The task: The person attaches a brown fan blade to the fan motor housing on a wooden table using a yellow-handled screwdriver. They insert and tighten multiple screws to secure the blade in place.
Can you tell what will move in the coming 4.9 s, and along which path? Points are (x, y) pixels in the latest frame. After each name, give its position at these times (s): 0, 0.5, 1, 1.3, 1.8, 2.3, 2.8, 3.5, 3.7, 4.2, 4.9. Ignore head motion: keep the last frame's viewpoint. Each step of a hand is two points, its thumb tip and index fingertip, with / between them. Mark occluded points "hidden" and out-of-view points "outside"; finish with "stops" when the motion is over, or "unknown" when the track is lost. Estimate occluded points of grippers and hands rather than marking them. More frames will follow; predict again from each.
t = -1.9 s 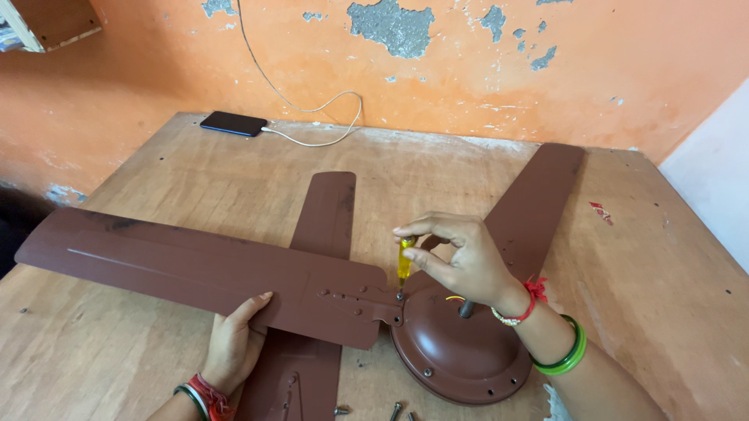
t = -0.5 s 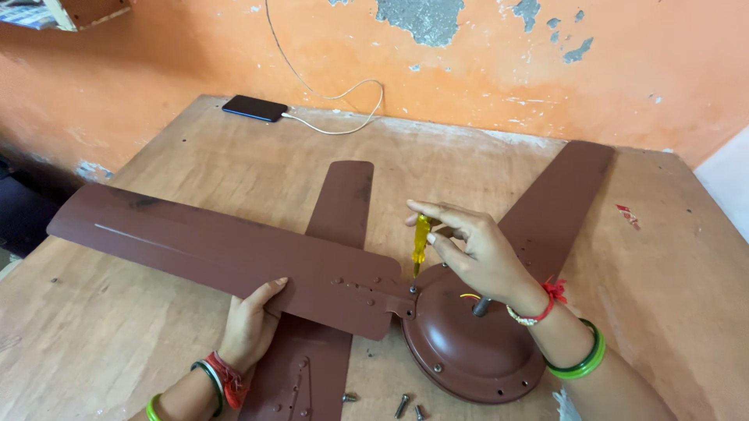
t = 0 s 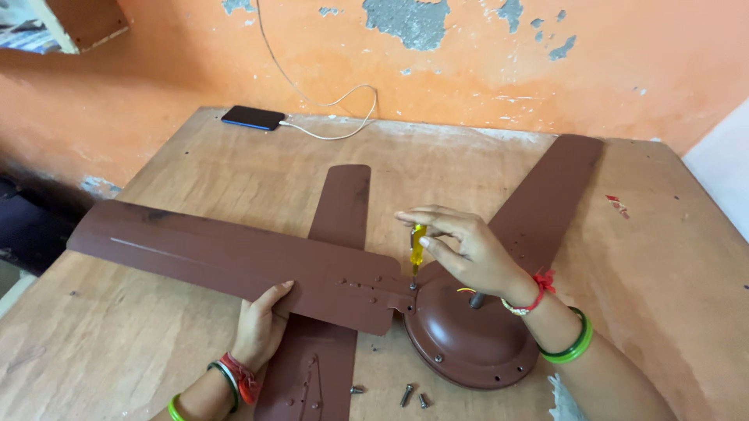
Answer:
right hand: (429, 240)/(402, 216) (427, 235)/(407, 220) (425, 236)/(403, 220) (424, 237)/(401, 223) (424, 243)/(401, 224) (422, 243)/(403, 228) (420, 249)/(395, 227) (417, 247)/(396, 228) (422, 241)/(396, 225) (415, 246)/(402, 234) (428, 234)/(405, 222)

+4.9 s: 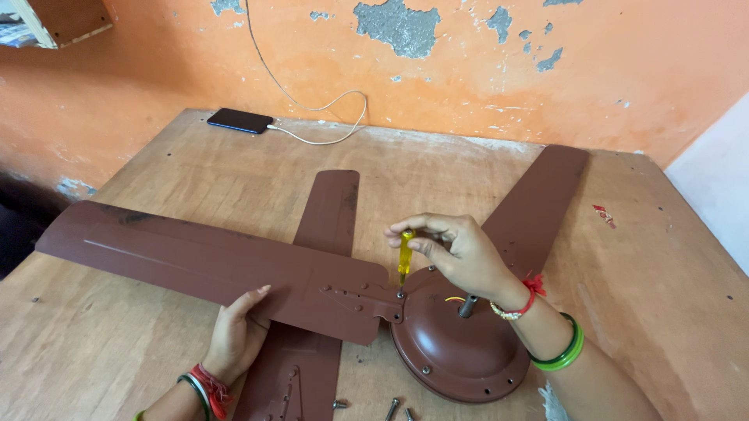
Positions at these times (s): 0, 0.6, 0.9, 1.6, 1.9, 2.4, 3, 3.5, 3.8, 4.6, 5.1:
yellow-handled screwdriver: (405, 260) (401, 262) (403, 262) (401, 265) (381, 265) (405, 252) (402, 250) (403, 256) stops
right hand: (417, 241)/(394, 228) (416, 242)/(397, 233) (412, 250)/(391, 238) (408, 254)/(392, 242) (382, 278)/(379, 264) (406, 237)/(395, 222) (403, 234)/(394, 225) (406, 238)/(393, 229) (406, 245)/(393, 235) (409, 242)/(386, 223) (409, 254)/(383, 233)

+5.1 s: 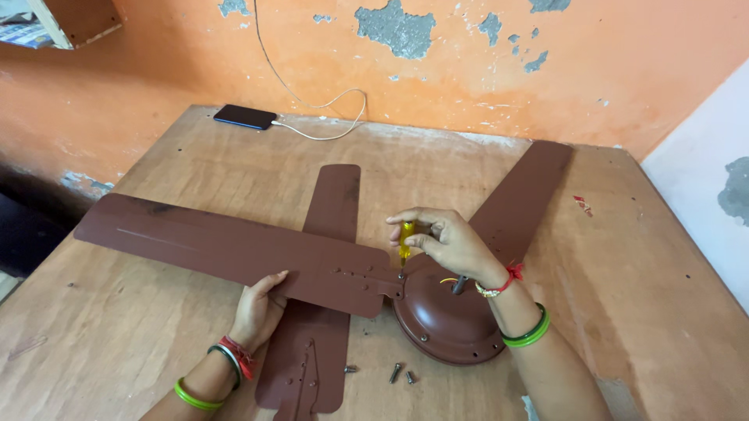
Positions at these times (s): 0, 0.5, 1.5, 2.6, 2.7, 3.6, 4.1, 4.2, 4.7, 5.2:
right hand: (413, 242)/(390, 223) (408, 242)/(395, 227) (408, 235)/(400, 218) (408, 233)/(397, 214) (408, 233)/(398, 214) (410, 236)/(401, 222) (412, 231)/(405, 214) (411, 229)/(404, 211) (409, 233)/(399, 216) (410, 232)/(392, 221)

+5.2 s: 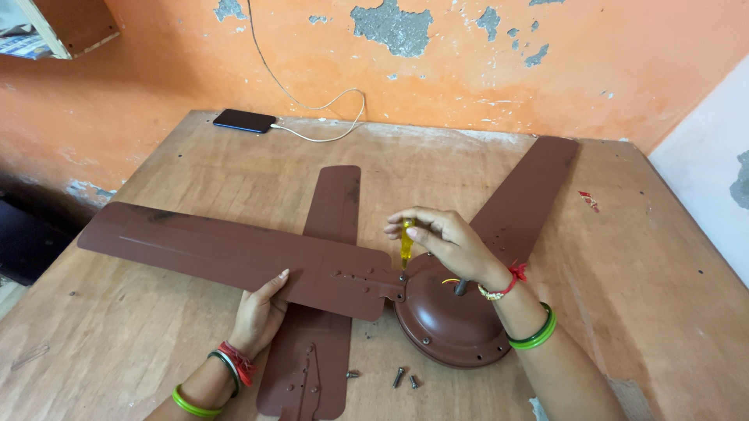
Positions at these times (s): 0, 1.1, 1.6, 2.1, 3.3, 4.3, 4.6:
yellow-handled screwdriver: (406, 246) (407, 242) (407, 245) (405, 247) (403, 245) (410, 238) (415, 282)
right hand: (409, 231)/(390, 219) (409, 225)/(401, 215) (404, 232)/(396, 212) (412, 236)/(392, 217) (412, 238)/(390, 212) (414, 230)/(404, 212) (404, 296)/(397, 285)

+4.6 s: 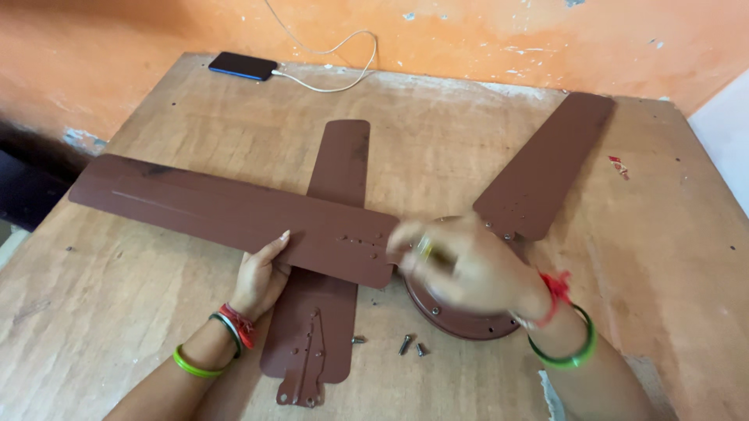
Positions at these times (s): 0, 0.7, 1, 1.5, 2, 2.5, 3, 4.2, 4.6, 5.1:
yellow-handled screwdriver: (428, 250) (343, 359) (396, 271) (437, 207) (439, 215) (454, 191) (436, 209) stops
small metal screw: (358, 340) hidden hidden hidden (424, 233) hidden hidden hidden hidden hidden
left hand: (282, 236)/(285, 223) (281, 233)/(286, 222) (282, 234)/(286, 221) (284, 237)/(287, 224) (288, 243)/(292, 227) stops
right hand: (416, 265)/(408, 253) (353, 356)/(359, 349) (399, 277)/(381, 267) (427, 210)/(417, 201) (424, 229)/(415, 228) (447, 202)/(437, 205) (439, 216)/(435, 214) (445, 215)/(441, 214) (443, 216)/(438, 214) (437, 213)/(440, 212)

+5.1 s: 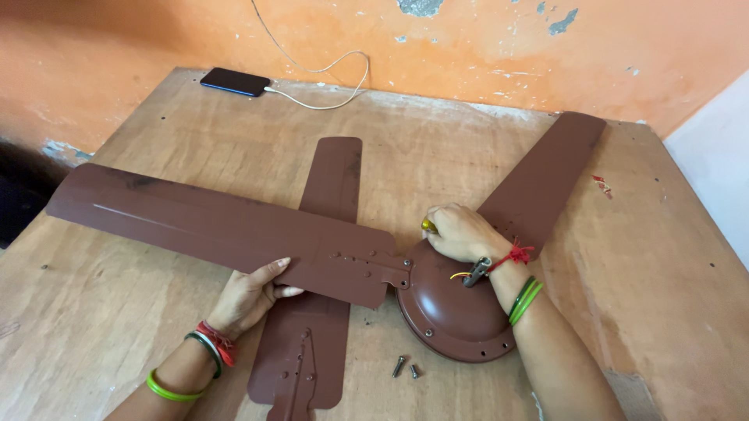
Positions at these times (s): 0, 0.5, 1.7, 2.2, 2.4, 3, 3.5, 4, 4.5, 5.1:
yellow-handled screwdriver: (429, 227) (430, 226) (410, 272) (407, 271) (406, 270) (426, 232) (417, 247) (419, 246) (415, 245) (411, 251)
right hand: (432, 234)/(435, 233) (431, 234)/(435, 232) (416, 279)/(402, 278) (411, 280)/(404, 275) (406, 284)/(406, 275) (398, 237)/(399, 233) (408, 227)/(416, 243) (412, 225)/(418, 243) (400, 237)/(389, 207) (405, 245)/(385, 214)

